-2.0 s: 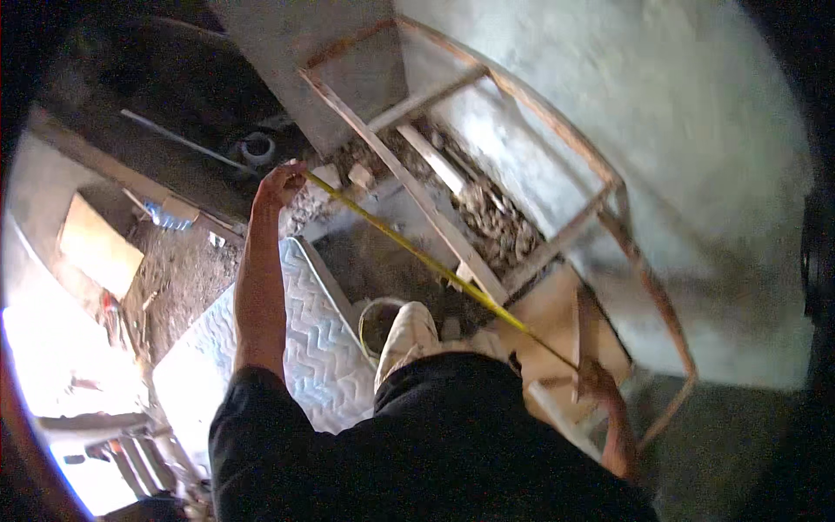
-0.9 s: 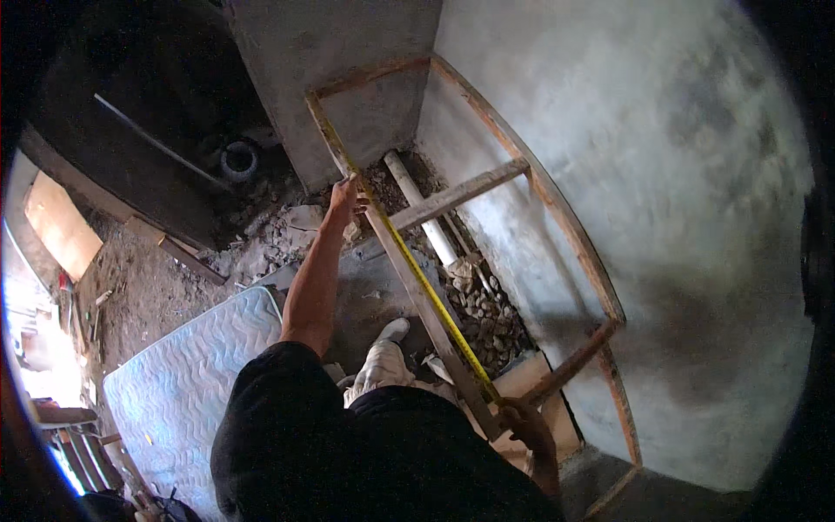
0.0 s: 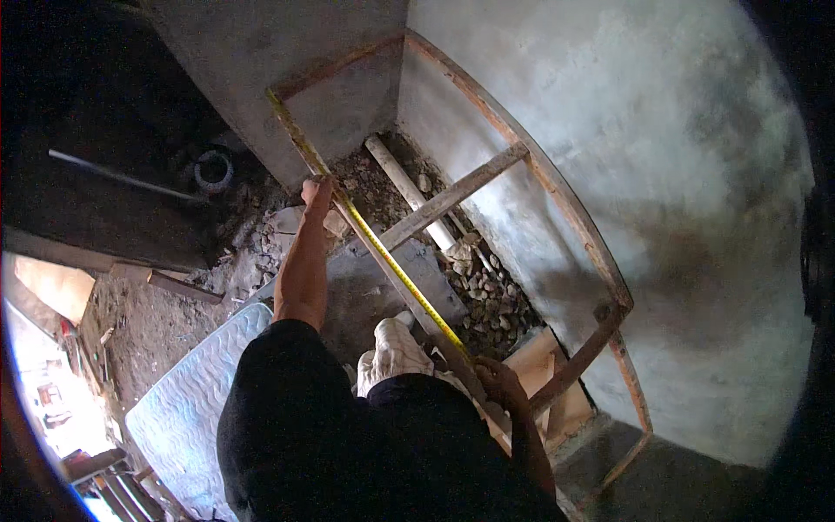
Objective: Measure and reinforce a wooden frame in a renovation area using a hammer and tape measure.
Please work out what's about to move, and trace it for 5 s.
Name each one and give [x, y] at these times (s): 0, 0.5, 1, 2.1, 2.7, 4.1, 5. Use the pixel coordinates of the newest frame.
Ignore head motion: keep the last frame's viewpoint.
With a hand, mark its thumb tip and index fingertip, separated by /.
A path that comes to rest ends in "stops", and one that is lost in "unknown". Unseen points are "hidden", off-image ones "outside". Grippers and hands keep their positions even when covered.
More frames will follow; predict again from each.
yellow tape measure: [480, 371] [470, 374] [505, 420] [523, 443] stops
left hand: [324, 173]/[319, 183] [321, 177]/[312, 183] [311, 167]/[312, 164] [298, 163]/[297, 160] [312, 158]/[302, 169] [308, 161]/[295, 169] [304, 165]/[290, 169]
right hand: [478, 367]/[480, 358] [463, 374]/[466, 368] [506, 419]/[513, 404] [518, 444]/[522, 437] stops

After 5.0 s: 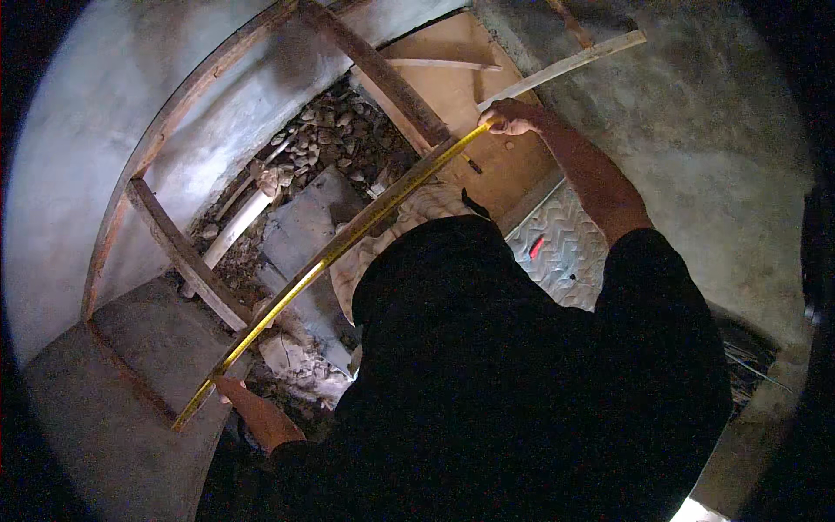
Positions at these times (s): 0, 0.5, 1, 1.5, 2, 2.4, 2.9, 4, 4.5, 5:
yellow tape measure: [493, 123] [495, 120] [527, 68] outside outside outside outside outside stops
left hand: [218, 370]/[227, 377] [225, 390]/[224, 379] [168, 348]/[171, 341] [116, 232]/[122, 224] [114, 216]/[119, 212] [118, 220]/[122, 216] [115, 252]/[118, 241] [124, 229]/[126, 224] [120, 226]/[122, 222] [130, 242]/[125, 234]
right hand: [492, 134]/[482, 127] [512, 113]/[506, 113] [520, 67]/[514, 66] outside outside outside outside outside outside outside

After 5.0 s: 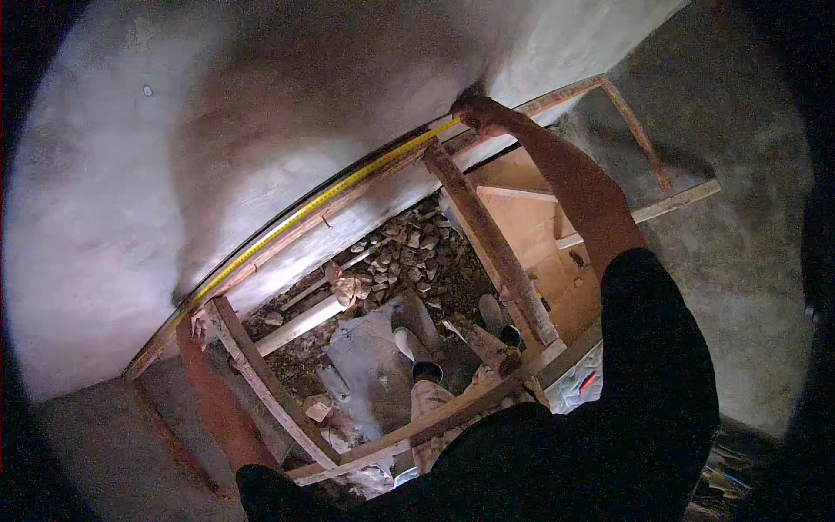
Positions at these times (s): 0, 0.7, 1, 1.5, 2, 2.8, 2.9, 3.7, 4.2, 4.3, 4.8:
yellow tape measure: [467, 116] [487, 120] [491, 113] [470, 159] [436, 267] [342, 312] [339, 315] [214, 327] [313, 372] [339, 390] [453, 371]
left hand: [195, 320]/[190, 309] [188, 301]/[194, 297] [188, 323]/[183, 313] [159, 326]/[165, 319] [197, 307]/[202, 303] [174, 341]/[178, 338] [173, 342]/[177, 338] [202, 374]/[209, 369] [208, 415]/[212, 396] [209, 414]/[215, 393] [237, 402]/[242, 391]
right hand: [469, 122]/[453, 115] [470, 121]/[465, 118] [493, 119]/[481, 112] [484, 174]/[461, 160] [443, 273]/[437, 263] [338, 339]/[338, 327] [329, 347]/[325, 333] [198, 332]/[210, 341] [288, 371]/[294, 379] [321, 396]/[319, 398] [437, 374]/[426, 332]

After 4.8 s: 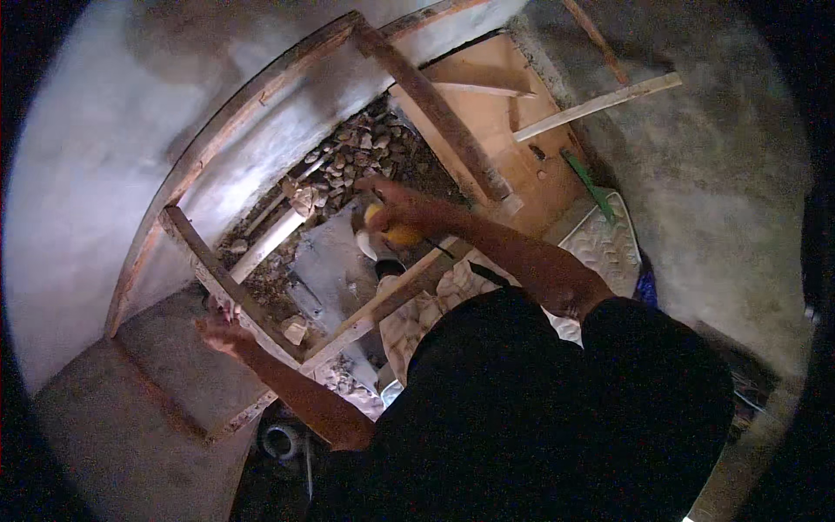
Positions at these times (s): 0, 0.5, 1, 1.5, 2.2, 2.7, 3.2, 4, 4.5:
yellow tape measure: [394, 230] [578, 151] [562, 209] [552, 212] [504, 206] [496, 206] [490, 163] [548, 225] [551, 255]
left hand: [193, 327]/[201, 319] [429, 257]/[392, 249] [431, 252]/[404, 247] [421, 251]/[386, 244] [429, 250]/[396, 247] [425, 254]/[397, 248] [427, 248]/[396, 245] [492, 210]/[463, 181] [476, 209]/[473, 185]
right hand: [376, 232]/[360, 195] [590, 134]/[574, 131] [569, 194]/[560, 195] [549, 192]/[536, 192] [500, 218]/[484, 189] [493, 219]/[476, 182] [483, 168]/[465, 154] [549, 203]/[540, 203] [549, 235]/[543, 236]

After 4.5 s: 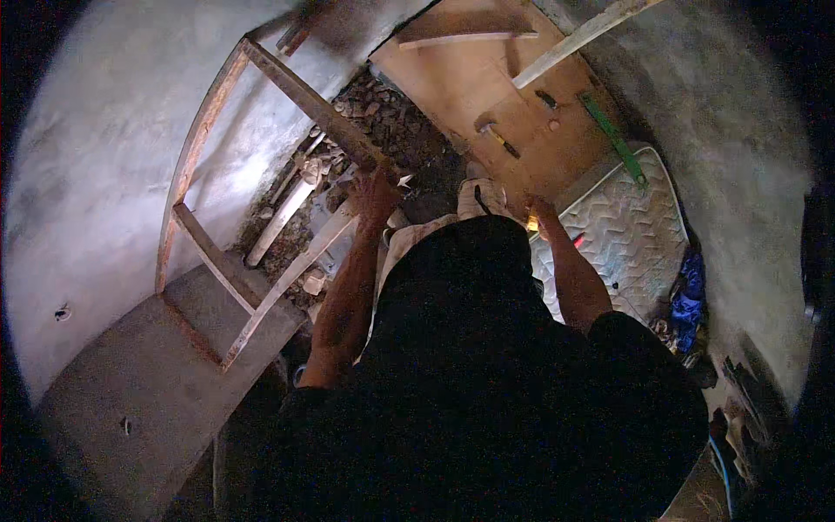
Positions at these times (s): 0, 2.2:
left hand: [394, 179]/[387, 154] [413, 339]/[421, 337]
right hand: [531, 198]/[526, 198] [342, 274]/[350, 270]

